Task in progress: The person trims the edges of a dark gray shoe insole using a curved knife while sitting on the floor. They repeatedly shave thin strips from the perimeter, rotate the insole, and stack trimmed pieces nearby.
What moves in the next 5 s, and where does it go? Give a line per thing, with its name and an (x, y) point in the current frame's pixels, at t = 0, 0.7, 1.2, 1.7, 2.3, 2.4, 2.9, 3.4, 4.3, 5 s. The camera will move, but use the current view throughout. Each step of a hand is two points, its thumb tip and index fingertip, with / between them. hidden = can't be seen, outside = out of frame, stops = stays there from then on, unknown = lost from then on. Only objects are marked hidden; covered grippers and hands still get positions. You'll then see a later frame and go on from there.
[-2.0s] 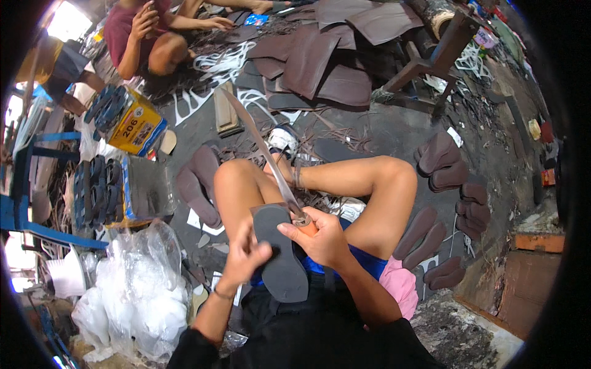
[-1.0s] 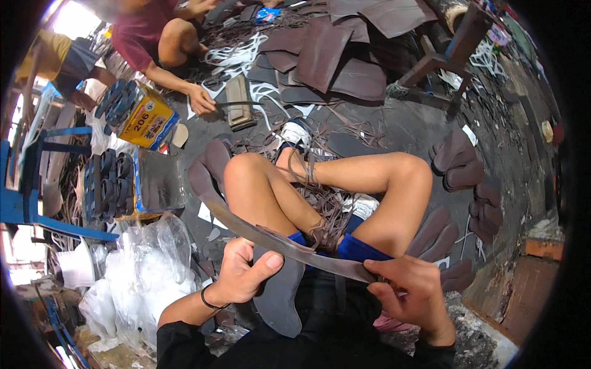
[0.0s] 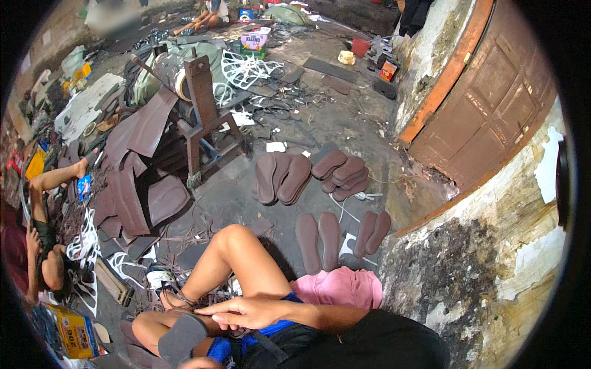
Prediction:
curved knife with orange handle: (192, 312) (218, 324) (218, 342) (204, 277) (368, 224) (368, 241) (315, 236) (264, 214) (221, 347) (197, 342)
gray and brown insole: (182, 339) (157, 331) (181, 347) (161, 320) (338, 223) (355, 223) (349, 234) stops
gray and brown insole: (191, 256) (191, 256) (191, 256) (191, 256) (191, 256) (190, 257) (183, 264) (158, 243) outside outside
left hand: (189, 359)/(193, 353) (160, 328)/(163, 313) (203, 349)/(204, 338) (163, 329)/(169, 298) (175, 285)/(174, 278) (174, 284)/(173, 277) (193, 267)/(182, 252) (167, 265)/(163, 260) (152, 351)/(162, 342) (182, 352)/(188, 343)
right hand: (211, 322)/(191, 312) (266, 335)/(260, 322) (251, 350)/(245, 337) (222, 337)/(218, 321) (345, 239)/(346, 244) (360, 236)/(360, 244) (314, 259)/(315, 265) (261, 261)/(260, 253) (267, 345)/(253, 334) (243, 333)/(230, 320)

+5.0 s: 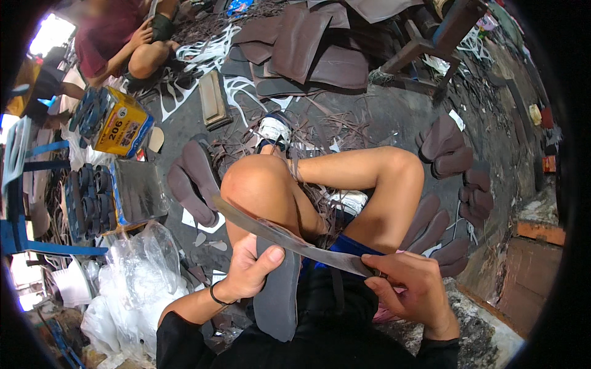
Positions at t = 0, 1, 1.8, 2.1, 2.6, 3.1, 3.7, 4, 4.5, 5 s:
curved knife with orange handle: (305, 249) (311, 180) (308, 254) (282, 251) (273, 218) (275, 194) (282, 265) (270, 241) (395, 161) (340, 223)
gray and brown insole: (277, 291) (276, 236) (274, 223) (267, 224) (266, 232) (271, 259) (253, 291) (259, 299) (243, 159) (287, 195)
left hand: (278, 250)/(289, 239) (293, 258)/(310, 232) (278, 237)/(291, 233) (261, 239)/(276, 239) (262, 240)/(281, 241) (244, 225)/(244, 210) (217, 235)/(225, 220) (233, 244)/(236, 228) (256, 200)/(250, 173) (304, 196)/(311, 179)
right hand: (369, 281)/(371, 258) (358, 250)/(348, 215) (344, 296)/(349, 280) (325, 289)/(329, 274) (309, 250)/(315, 236) (295, 252)/(302, 232) (329, 294)/(333, 279) (324, 278)/(326, 259) (395, 229)/(392, 214) (358, 273)/(368, 260)

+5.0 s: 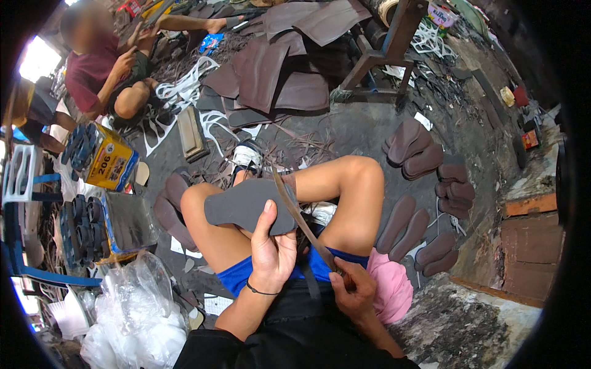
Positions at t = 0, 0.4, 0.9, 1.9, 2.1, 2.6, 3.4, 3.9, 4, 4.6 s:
curved knife with orange handle: (307, 231) (300, 237) (284, 264) (296, 199) (292, 202) (282, 247) (300, 188) (364, 196) (452, 234) (409, 166)
gray and brown insole: (251, 207) (252, 232) (245, 253) (275, 269) (273, 274) (262, 277) (267, 241) (327, 208) (420, 225) (439, 253)
left hand: (266, 206)/(272, 192) (264, 242)/(273, 229) (265, 276)/(267, 257) (254, 235)/(247, 217) (252, 239)/(244, 221) (230, 245)/(226, 229) (243, 232)/(247, 221) (306, 215)/(312, 203) (295, 193)/(294, 177) (270, 139)/(263, 133)
right hand: (332, 275)/(339, 261) (332, 279)/(336, 264) (319, 293)/(321, 279) (286, 258)/(289, 249) (282, 259)/(287, 255) (296, 301)/(298, 294) (280, 247)/(286, 242) (349, 247)/(348, 240) (425, 245)/(423, 247) (384, 195)/(380, 192)

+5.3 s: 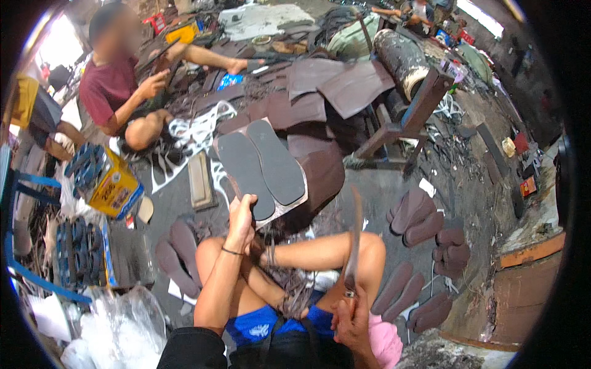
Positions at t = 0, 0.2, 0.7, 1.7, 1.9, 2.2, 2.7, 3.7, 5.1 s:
curved knife with orange handle: (355, 254) (323, 277) (305, 307) (283, 261) (282, 268) (277, 258) (256, 233) (247, 215) (359, 166)
gray insole with brown rim: (244, 175) (252, 226) (261, 275) (266, 285) (263, 284) (262, 285) (247, 284) (238, 283) (172, 334)
gray insole with brown rim: (277, 161) (286, 207) (302, 251) (308, 264) (306, 266) (304, 269) (300, 259) (300, 259) (344, 180)
brown molded rubber sheet: (317, 180) (317, 208) stops
left hand: (251, 195)/(251, 187) (262, 238)/(265, 230) (274, 291)/(275, 279) (279, 305)/(282, 292) (277, 305)/(279, 292) (273, 306)/(275, 293) (251, 307)/(257, 302) (234, 311)/(248, 297) (188, 365)/(180, 346)
right hand: (340, 303)/(349, 286) (323, 331)/(332, 316) (316, 352)/(324, 341) (286, 310)/(289, 294) (285, 309)/(289, 292) (288, 297)/(289, 283) (256, 258)/(258, 245) (250, 256)/(261, 246) (354, 190)/(363, 175)

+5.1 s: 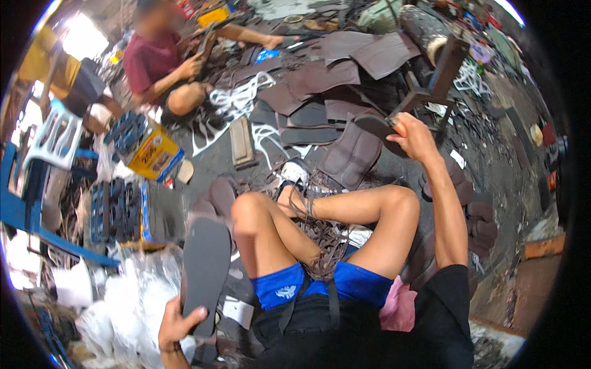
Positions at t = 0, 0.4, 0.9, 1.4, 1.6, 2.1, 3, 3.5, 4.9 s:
curved knife with orange handle: (392, 120) (388, 112) (299, 159) (266, 235) (343, 157) (393, 188) (310, 278) (306, 241) (374, 238)
gray insole with brown rim: (205, 272) (294, 228) (294, 245) (300, 254) (301, 231) (301, 211) (281, 284) (267, 270) (277, 210)
gray insole with brown rim: (379, 129) (367, 148) (347, 178) stops
left hand: (215, 307)/(210, 287) (293, 252)/(297, 250) (284, 246)/(307, 249) (287, 248)/(311, 252) (299, 243)/(308, 242) (306, 228)/(299, 217) (258, 231)/(260, 223) (267, 237)/(264, 221) (294, 221)/(298, 211)
right hand: (388, 142)/(396, 129) (349, 144)/(341, 162) (316, 221)/(313, 192) (310, 254)/(313, 236) (332, 207)/(335, 212) (335, 227)/(335, 240) (346, 308)/(347, 294) (343, 276)/(344, 260) (378, 277)/(384, 261)

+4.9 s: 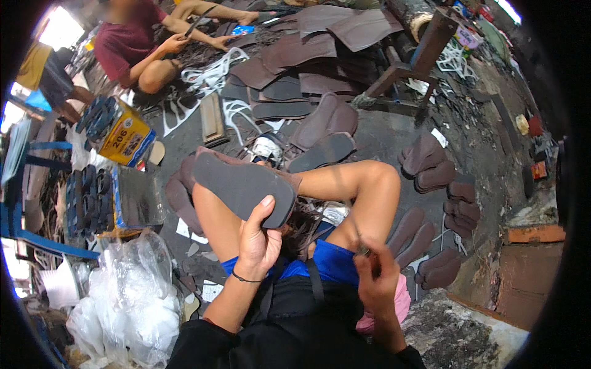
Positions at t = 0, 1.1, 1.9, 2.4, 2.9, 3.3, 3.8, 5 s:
curved knife with orange handle: (351, 217) (275, 247) (281, 247) (251, 172) (269, 205) (285, 254) (270, 232) (315, 227)
gray insole with brown rim: (245, 187) (242, 229) (252, 236) (257, 240) (240, 249) (243, 268) (258, 275) (265, 192)
left hand: (263, 198)/(268, 187) (257, 255)/(265, 240) (255, 259)/(266, 253) (261, 263)/(274, 260) (225, 203)/(230, 194) (232, 224)/(243, 219) (268, 251)/(279, 233) (266, 185)/(283, 180)
right hand: (356, 259)/(363, 241) (307, 275)/(310, 261) (315, 276)/(318, 264) (273, 204)/(278, 202) (298, 250)/(302, 232) (322, 280)/(326, 263) (333, 259)/(334, 239) (335, 271)/(347, 255)

